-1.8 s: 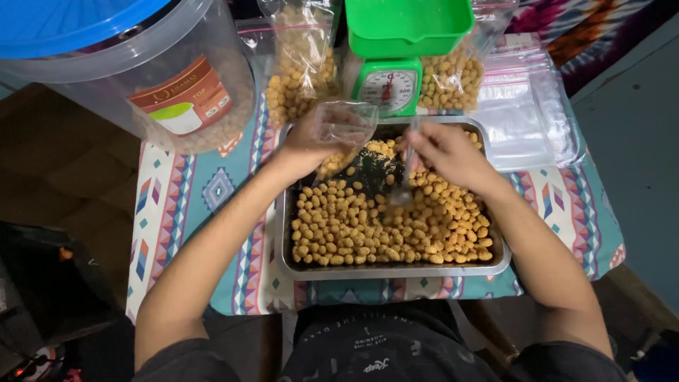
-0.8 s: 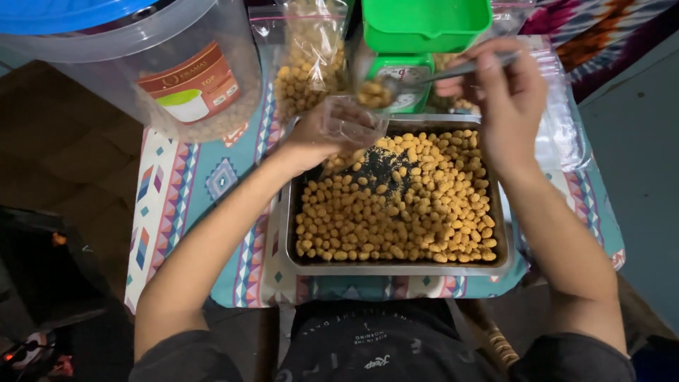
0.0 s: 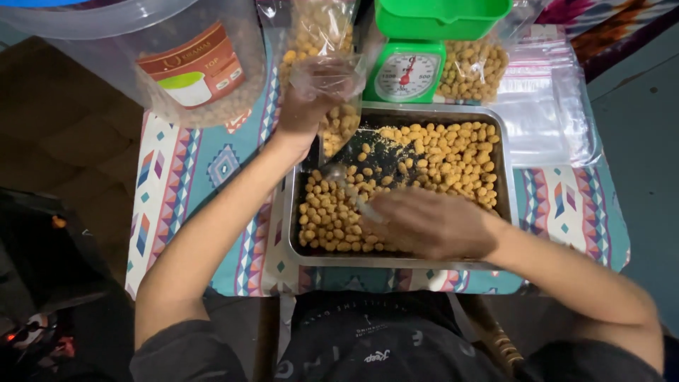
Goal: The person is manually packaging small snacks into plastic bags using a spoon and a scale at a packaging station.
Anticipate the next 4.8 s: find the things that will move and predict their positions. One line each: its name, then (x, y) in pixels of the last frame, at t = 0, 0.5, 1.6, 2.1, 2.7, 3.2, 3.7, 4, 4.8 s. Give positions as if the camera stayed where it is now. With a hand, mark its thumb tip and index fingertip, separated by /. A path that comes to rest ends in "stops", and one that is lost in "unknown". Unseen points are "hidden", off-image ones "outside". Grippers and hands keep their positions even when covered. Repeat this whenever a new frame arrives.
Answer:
metal spoon: (351, 193) (378, 198) (355, 225) (379, 197) (367, 183) (365, 168) (335, 247) (361, 227) (377, 235)
small open clear plastic bag of snacks: (333, 104) (331, 101) (328, 102) (324, 100) (319, 98) (322, 99) stops
left hand: (356, 93)/(348, 67) (351, 90)/(344, 66) (340, 85)/(344, 71) (338, 83)/(324, 57) (332, 82)/(320, 56) (332, 81)/(324, 59) (330, 79)/(326, 61) (329, 82)/(328, 62) (331, 81)/(326, 56)
right hand: (386, 228)/(366, 220) (415, 237)/(379, 239) (397, 265)/(370, 268) (413, 239)/(388, 240) (409, 220)/(376, 223) (385, 192)/(366, 190) (388, 275)/(357, 280) (415, 280)/(387, 273) (422, 293)/(404, 291)

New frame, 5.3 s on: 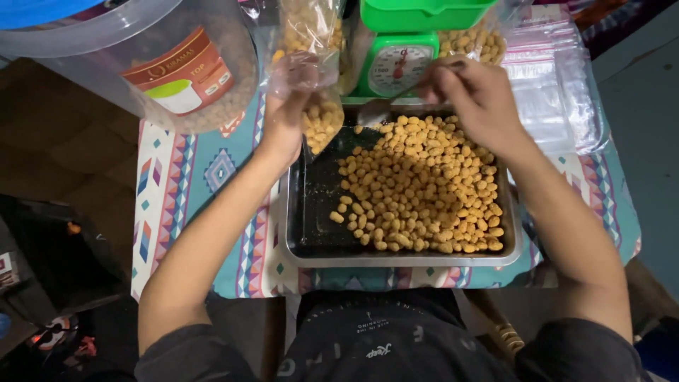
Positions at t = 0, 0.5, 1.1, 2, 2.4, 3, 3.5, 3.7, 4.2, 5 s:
metal spoon: (404, 93) (392, 127) (456, 98) (470, 79) (407, 107) (411, 126) (449, 97) (446, 83) (471, 83) (418, 126)
small open clear plastic bag of snacks: (314, 102) (333, 106) (347, 122) (345, 121) (341, 114) (345, 117) (350, 123) stops
left hand: (316, 79)/(316, 60) (357, 109)/(353, 71) (374, 137)/(369, 95) (360, 125)/(363, 90) (363, 118)/(358, 81) (371, 115)/(365, 84) (368, 124)/(367, 90) (367, 127)/(371, 100) (368, 132)/(364, 93) (371, 127)/(366, 93)
right hand: (441, 70)/(428, 89) (410, 98)/(411, 128) (499, 48)/(483, 68) (527, 56)/(499, 62) (433, 84)/(419, 104) (427, 88)/(419, 116) (504, 50)/(475, 66) (497, 62)/(472, 74) (538, 61)/(499, 67) (430, 89)/(423, 99)

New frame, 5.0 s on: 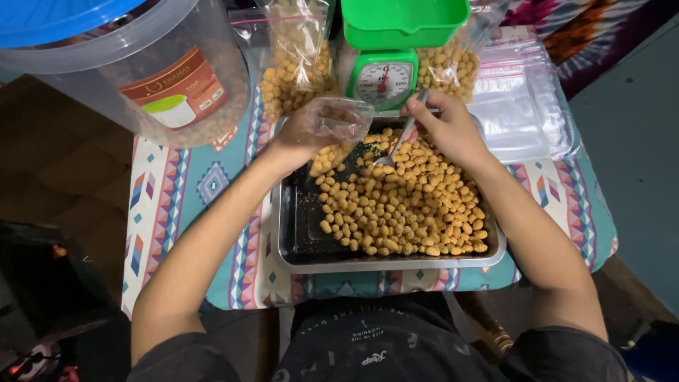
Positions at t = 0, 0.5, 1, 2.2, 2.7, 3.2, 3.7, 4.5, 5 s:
metal spoon: (402, 136) (391, 135) (391, 142) (403, 92) (449, 84) (408, 108) (394, 134) (394, 139) (425, 111)
right hand: (412, 101)/(406, 112) (401, 115)/(398, 91) (407, 116)/(393, 111) (446, 80)/(442, 55) (493, 74)/(527, 42) (421, 96)/(424, 83) (399, 123)/(405, 79) (411, 113)/(405, 106) (460, 75)/(450, 64)

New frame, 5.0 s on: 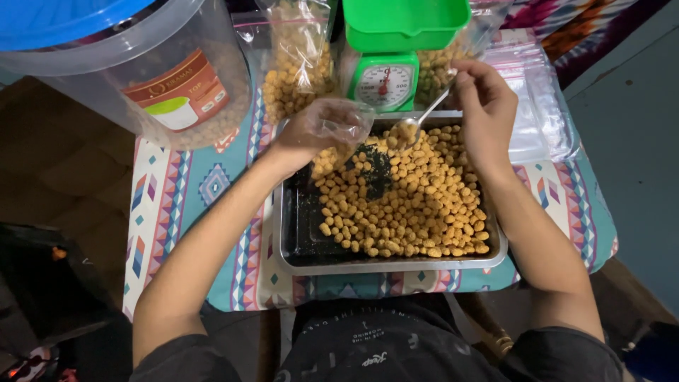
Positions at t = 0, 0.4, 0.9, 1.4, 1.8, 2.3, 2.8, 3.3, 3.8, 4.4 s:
metal spoon: (426, 112) (414, 75) (456, 80) (433, 98) (399, 117) (385, 160) (394, 154) (430, 112) (414, 90) (407, 110)
right hand: (462, 76)/(452, 66) (453, 80)/(460, 43) (489, 80)/(497, 59) (441, 83)/(445, 68) (416, 106)/(411, 100) (386, 134)/(379, 128) (407, 118)/(390, 113) (456, 66)/(441, 66) (436, 94)/(432, 75) (422, 93)/(417, 93)

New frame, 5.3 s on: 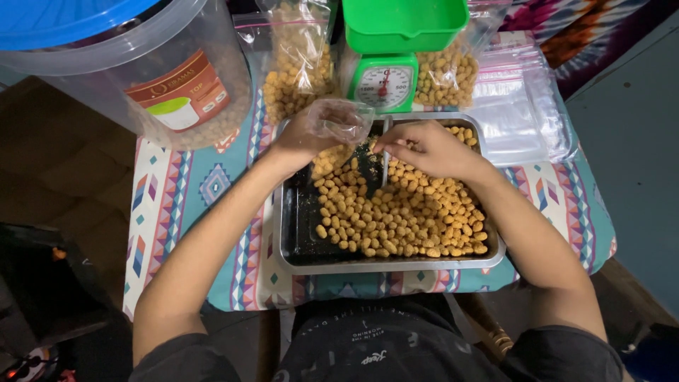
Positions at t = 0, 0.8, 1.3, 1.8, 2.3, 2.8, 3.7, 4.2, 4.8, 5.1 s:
metal spoon: (385, 159) (411, 119) (410, 88) (449, 84) (405, 113) (391, 149) (397, 155) (423, 101) (419, 81) (441, 96)
left hand: (361, 138)/(357, 109) (360, 137)/(356, 111) (355, 147)/(352, 111) (357, 142)/(360, 112) (355, 144)/(356, 113) (356, 136)/(358, 106) (355, 139)/(355, 110) (358, 147)/(357, 113) stops
right hand: (385, 146)/(372, 146) (430, 90)/(420, 88) (432, 83)/(423, 67) (468, 69)/(510, 38) (417, 99)/(414, 101) (388, 147)/(385, 94) (403, 121)/(393, 123) (455, 65)/(444, 62) (436, 78)/(442, 52) (453, 75)/(445, 60)

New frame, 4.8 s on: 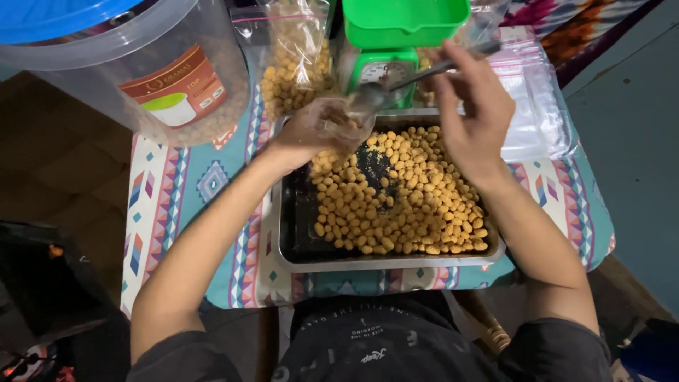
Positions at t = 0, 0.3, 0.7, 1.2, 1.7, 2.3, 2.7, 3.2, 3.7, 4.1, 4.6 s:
metal spoon: (420, 76) (442, 92) (424, 93) (397, 114) (391, 140) (440, 103) (415, 100) (390, 123) (391, 163) (412, 124) (419, 89)
left hand: (353, 149)/(355, 106) (354, 147)/(356, 109) (353, 126)/(351, 103) (345, 122)/(344, 94) (352, 126)/(346, 99) (358, 157)/(366, 116) (359, 147)/(366, 119) (351, 130)/(343, 94) (354, 129)/(352, 100) (351, 130)/(349, 98) (355, 153)/(355, 111)
right hand: (438, 74)/(444, 47) (455, 70)/(447, 56) (432, 81)/(460, 48) (412, 103)/(415, 100) (400, 123)/(395, 113) (465, 77)/(466, 70) (446, 98)/(448, 89) (406, 108)/(402, 114) (393, 138)/(396, 153) (427, 94)/(419, 100) (449, 71)/(437, 71)

